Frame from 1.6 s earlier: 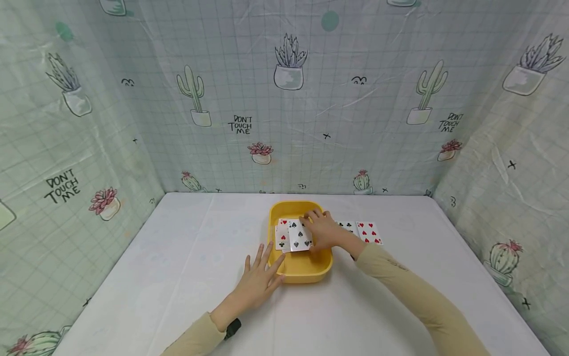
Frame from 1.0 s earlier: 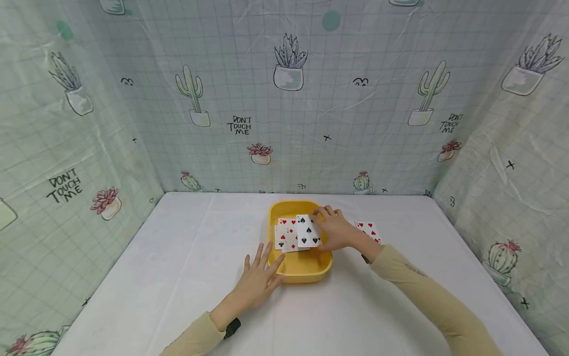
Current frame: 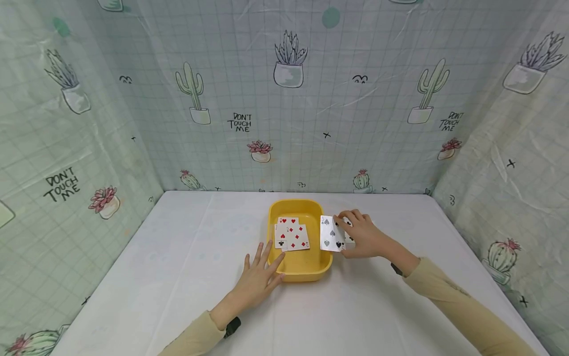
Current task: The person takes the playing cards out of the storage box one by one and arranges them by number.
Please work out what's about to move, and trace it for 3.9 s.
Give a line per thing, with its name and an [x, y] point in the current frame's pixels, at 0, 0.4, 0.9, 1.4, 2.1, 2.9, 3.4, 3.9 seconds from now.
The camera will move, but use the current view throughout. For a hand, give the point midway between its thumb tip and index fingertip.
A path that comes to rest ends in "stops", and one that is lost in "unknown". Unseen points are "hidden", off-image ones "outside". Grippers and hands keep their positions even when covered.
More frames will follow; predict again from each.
five of spades playing card: [333, 233] [341, 236] [350, 246] [352, 255] [352, 260] stops
right hand: [335, 235] [345, 238] [352, 248] [356, 256] [356, 261] [356, 262] [357, 260] [353, 249]

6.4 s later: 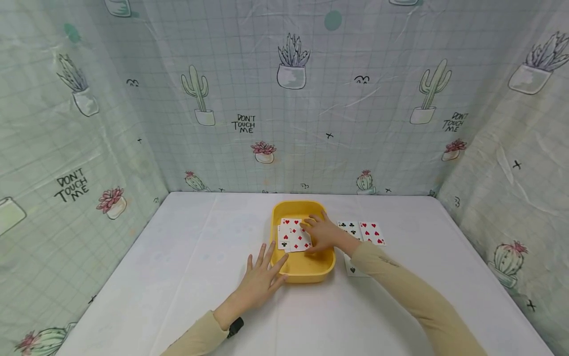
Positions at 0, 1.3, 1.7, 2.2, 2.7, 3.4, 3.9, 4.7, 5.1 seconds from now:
five of diamonds playing card: [300, 238] [301, 238] [303, 239] [303, 236] [310, 235] [325, 235] [338, 238] [362, 245] [373, 248]
right hand: [300, 240] [299, 240] [301, 240] [301, 238] [309, 236] [324, 237] [337, 239] [361, 247] [373, 250]

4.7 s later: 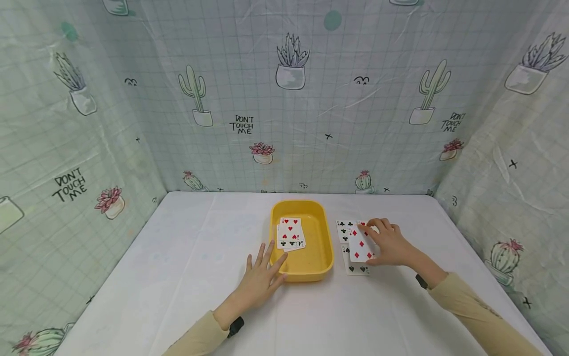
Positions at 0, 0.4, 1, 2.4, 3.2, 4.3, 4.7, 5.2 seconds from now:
five of diamonds playing card: [361, 244] [373, 247] [379, 253] [380, 259] stops
right hand: [361, 246] [373, 249] [381, 253] [381, 261] [377, 254] [349, 237] [337, 230] [325, 230]

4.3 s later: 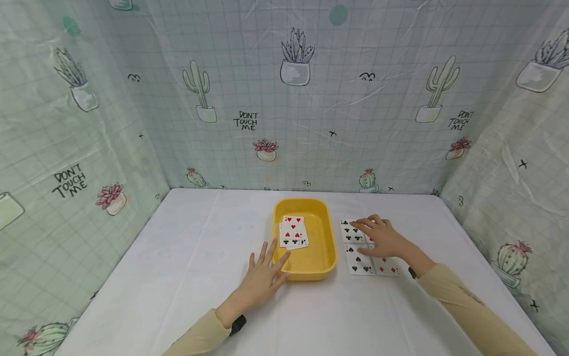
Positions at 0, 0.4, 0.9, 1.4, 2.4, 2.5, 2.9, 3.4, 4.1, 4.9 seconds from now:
right hand: [353, 237] [341, 229] [329, 230] [316, 234] [295, 229] stops

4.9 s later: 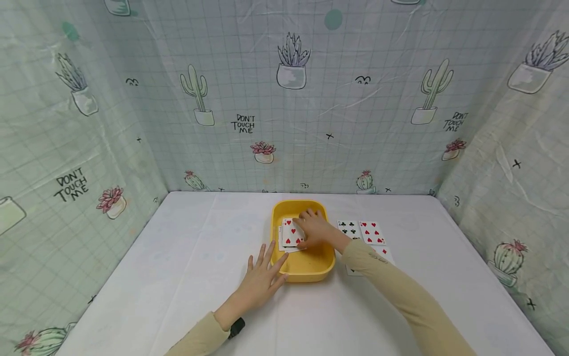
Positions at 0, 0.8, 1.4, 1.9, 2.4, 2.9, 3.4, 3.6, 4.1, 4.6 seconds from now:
five of hearts playing card: [293, 232] [300, 232] [306, 230] [314, 230] [327, 232] [341, 237] [354, 241] [361, 244] [375, 255] [387, 261]
right hand: [293, 234] [300, 235] [307, 235] [316, 235] [329, 238] [343, 242] [357, 246] [364, 248] [380, 258] [391, 264]

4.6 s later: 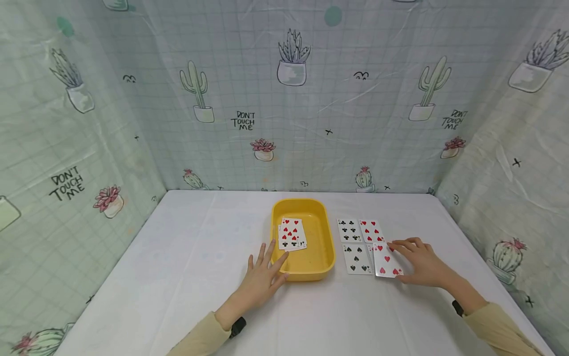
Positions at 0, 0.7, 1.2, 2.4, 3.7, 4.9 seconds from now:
five of hearts playing card: [388, 259] [403, 254] [410, 257] stops
right hand: [391, 263] [408, 258] [414, 258] [410, 258] [395, 249] [335, 236]

